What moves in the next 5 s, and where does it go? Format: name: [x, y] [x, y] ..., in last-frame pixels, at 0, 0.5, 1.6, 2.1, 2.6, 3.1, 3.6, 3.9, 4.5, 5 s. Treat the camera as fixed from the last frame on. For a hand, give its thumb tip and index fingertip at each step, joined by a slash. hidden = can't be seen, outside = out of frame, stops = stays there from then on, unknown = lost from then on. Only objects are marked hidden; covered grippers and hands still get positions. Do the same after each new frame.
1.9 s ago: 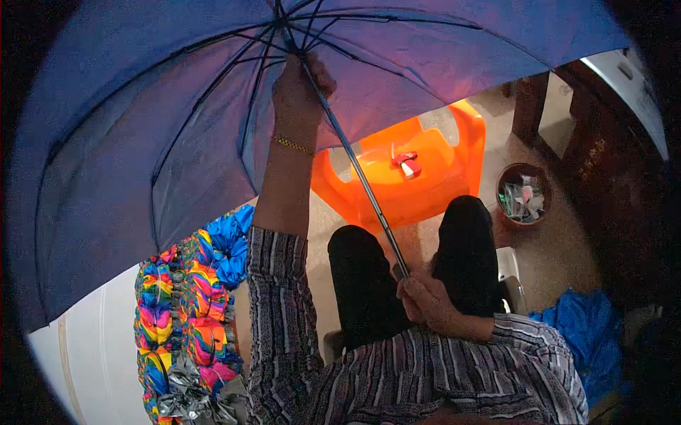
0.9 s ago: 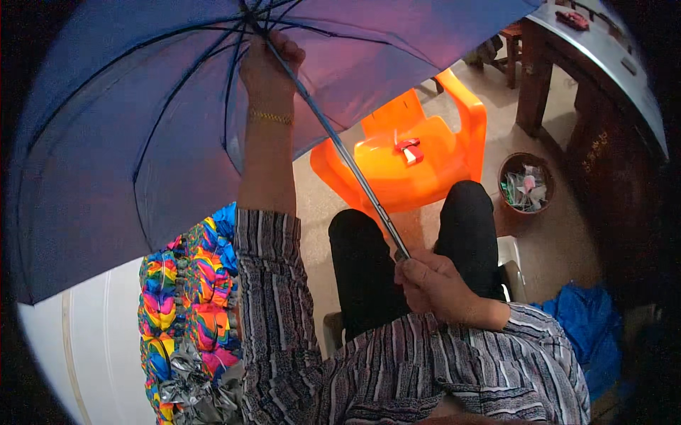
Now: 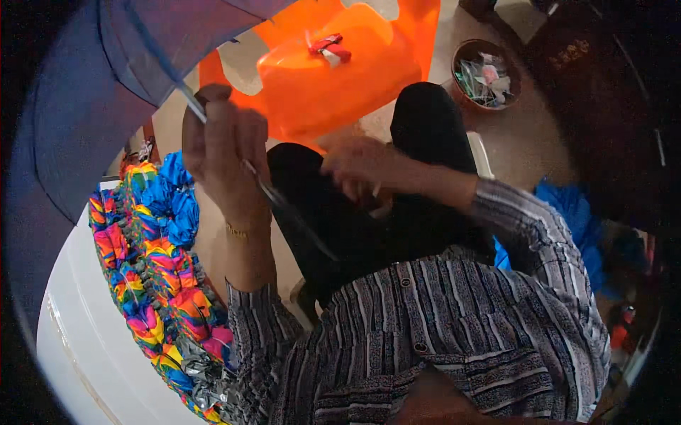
blue umbrella with silver lining: [96, 48] [138, 33] [294, 86] [296, 59] [308, 70] [320, 118] [317, 121] stops
red and white tagging gun: [331, 49] [317, 45] [363, 184] [386, 129] [382, 126] [369, 184] [361, 184] stops
left hand: [216, 102]/[229, 90] [176, 153]/[184, 132] outside [326, 156]/[317, 162] [343, 155]/[335, 154] [338, 164]/[341, 165] [332, 165]/[334, 166] [331, 164]/[333, 166] stops
right hand: [331, 167]/[328, 173] [320, 67]/[336, 60] [355, 163]/[351, 171] [383, 120]/[377, 129] [371, 119]/[367, 124] [359, 176]/[357, 175] [348, 188]/[349, 186] stops

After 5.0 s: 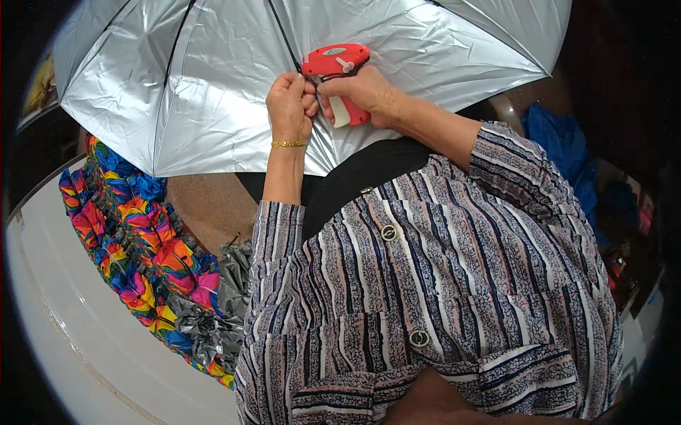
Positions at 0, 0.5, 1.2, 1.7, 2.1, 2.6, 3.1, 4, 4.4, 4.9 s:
blue umbrella with silver lining: [281, 27] [281, 26] outside outside outside outside outside outside outside outside
red and white tagging gun: [339, 74] [337, 70] outside outside outside outside outside outside outside outside
left hand: [298, 73]/[302, 76] [300, 73]/[304, 75] [276, 19]/[276, 21] [281, 7]/[279, 6] [283, 5]/[280, 4] unknown
right hand: [323, 91]/[325, 92] [322, 87]/[325, 90] [311, 6]/[314, 9] [291, 4]/[294, 7] [296, 2]/[297, 5] outside/[297, 0] outside outside outside/[301, 2] outside/[309, 0]

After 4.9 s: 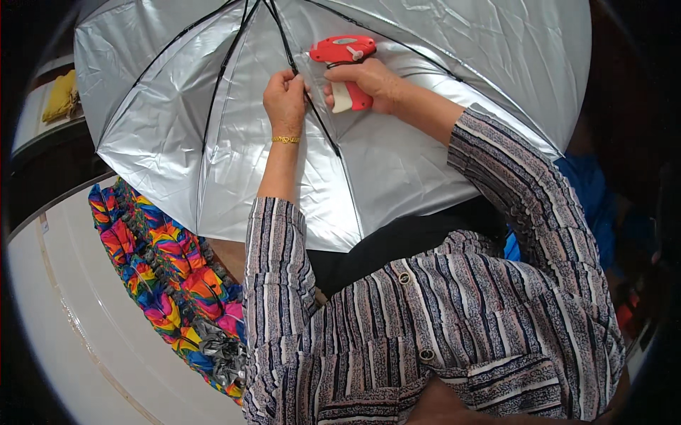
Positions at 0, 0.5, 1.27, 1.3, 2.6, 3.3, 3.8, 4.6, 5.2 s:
blue umbrella with silver lining: [283, 37] [281, 36] [283, 38] [283, 38] [287, 42] [286, 40] [281, 39] [268, 42] [265, 35]
red and white tagging gun: [344, 63] [336, 63] [337, 64] [337, 64] [336, 63] [334, 58] [330, 60] [354, 60] [322, 55]
left hand: [301, 75]/[300, 74] [300, 74]/[300, 75] [303, 75]/[303, 74] [303, 75]/[304, 74] [305, 75]/[305, 73] [305, 74]/[307, 70] [303, 75]/[305, 70] [286, 74]/[289, 71] [287, 71]/[290, 67]
right hand: [327, 75]/[325, 73] [316, 75]/[318, 74] [322, 74]/[318, 75] [322, 74]/[317, 75] [322, 74]/[317, 74] [320, 71]/[314, 73] [316, 76]/[320, 78] [340, 72]/[339, 74] [305, 69]/[306, 71]

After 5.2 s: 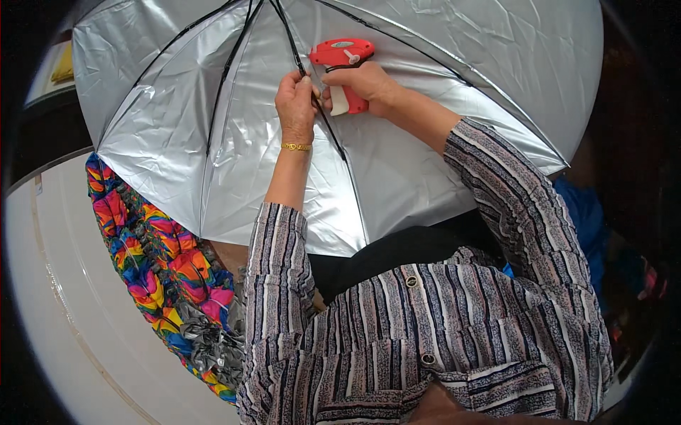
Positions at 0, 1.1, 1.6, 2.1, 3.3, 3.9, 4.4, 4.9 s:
blue umbrella with silver lining: [289, 37] [279, 45] [280, 47] [280, 49] [277, 48] [274, 51] [276, 53] [276, 57]
red and white tagging gun: [344, 66] [332, 70] [332, 71] [332, 73] [325, 73] stops
left hand: [307, 76]/[311, 72] [297, 83]/[301, 79] [296, 83]/[300, 79] [295, 84]/[299, 80] [294, 83]/[300, 79] [291, 88]/[296, 81] stops
right hand: [325, 78]/[325, 79] [319, 82]/[315, 83] [319, 81]/[316, 84] [319, 82]/[315, 83] [313, 86]/[307, 89] stops

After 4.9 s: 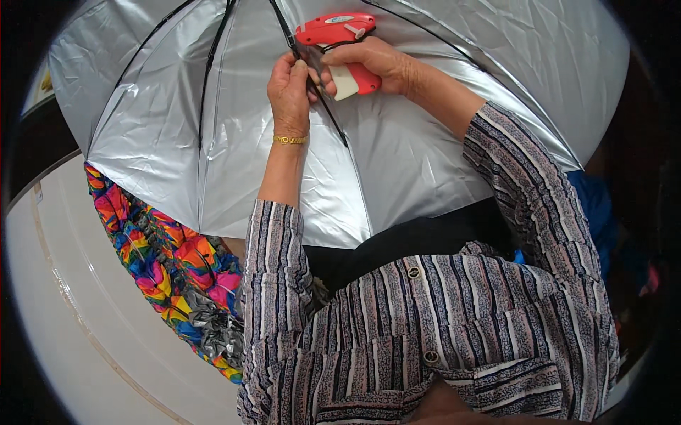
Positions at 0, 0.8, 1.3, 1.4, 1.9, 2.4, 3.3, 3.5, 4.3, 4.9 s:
blue umbrella with silver lining: [282, 27] [277, 18] [279, 16] [280, 14] [283, 14] [286, 12] stops
red and white tagging gun: [340, 45] [346, 49] [349, 47] [350, 47] [353, 47] [356, 46] [355, 46] [354, 45] stops
left hand: [302, 60]/[308, 54] [301, 68]/[307, 63] [305, 67]/[312, 61] [306, 67]/[313, 63] [309, 66]/[315, 62] [310, 63]/[317, 62] [314, 62]/[320, 59] [317, 60]/[325, 59] [313, 61]/[321, 61] [318, 57]/[326, 57]
right hand: [328, 60]/[322, 63] [334, 62]/[327, 68] [336, 61]/[327, 65] [337, 61]/[327, 65] [340, 60]/[330, 64] [341, 57]/[333, 62] [342, 59]/[333, 64] [342, 58]/[332, 63] [344, 56]/[337, 62] [341, 56]/[339, 63]

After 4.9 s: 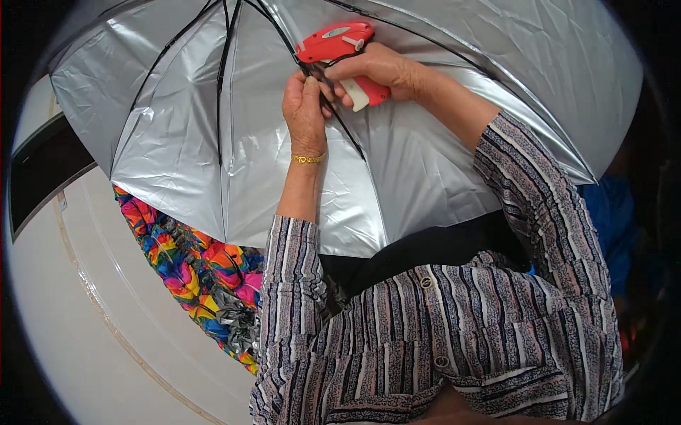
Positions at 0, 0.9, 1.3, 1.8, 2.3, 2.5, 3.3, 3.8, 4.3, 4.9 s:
right hand: [331, 76]/[331, 81] [337, 68]/[335, 76] [337, 68]/[333, 75] [329, 77]/[328, 82] [332, 77]/[334, 80] [335, 76]/[332, 76] [331, 67]/[331, 66] [327, 71]/[329, 73] stops

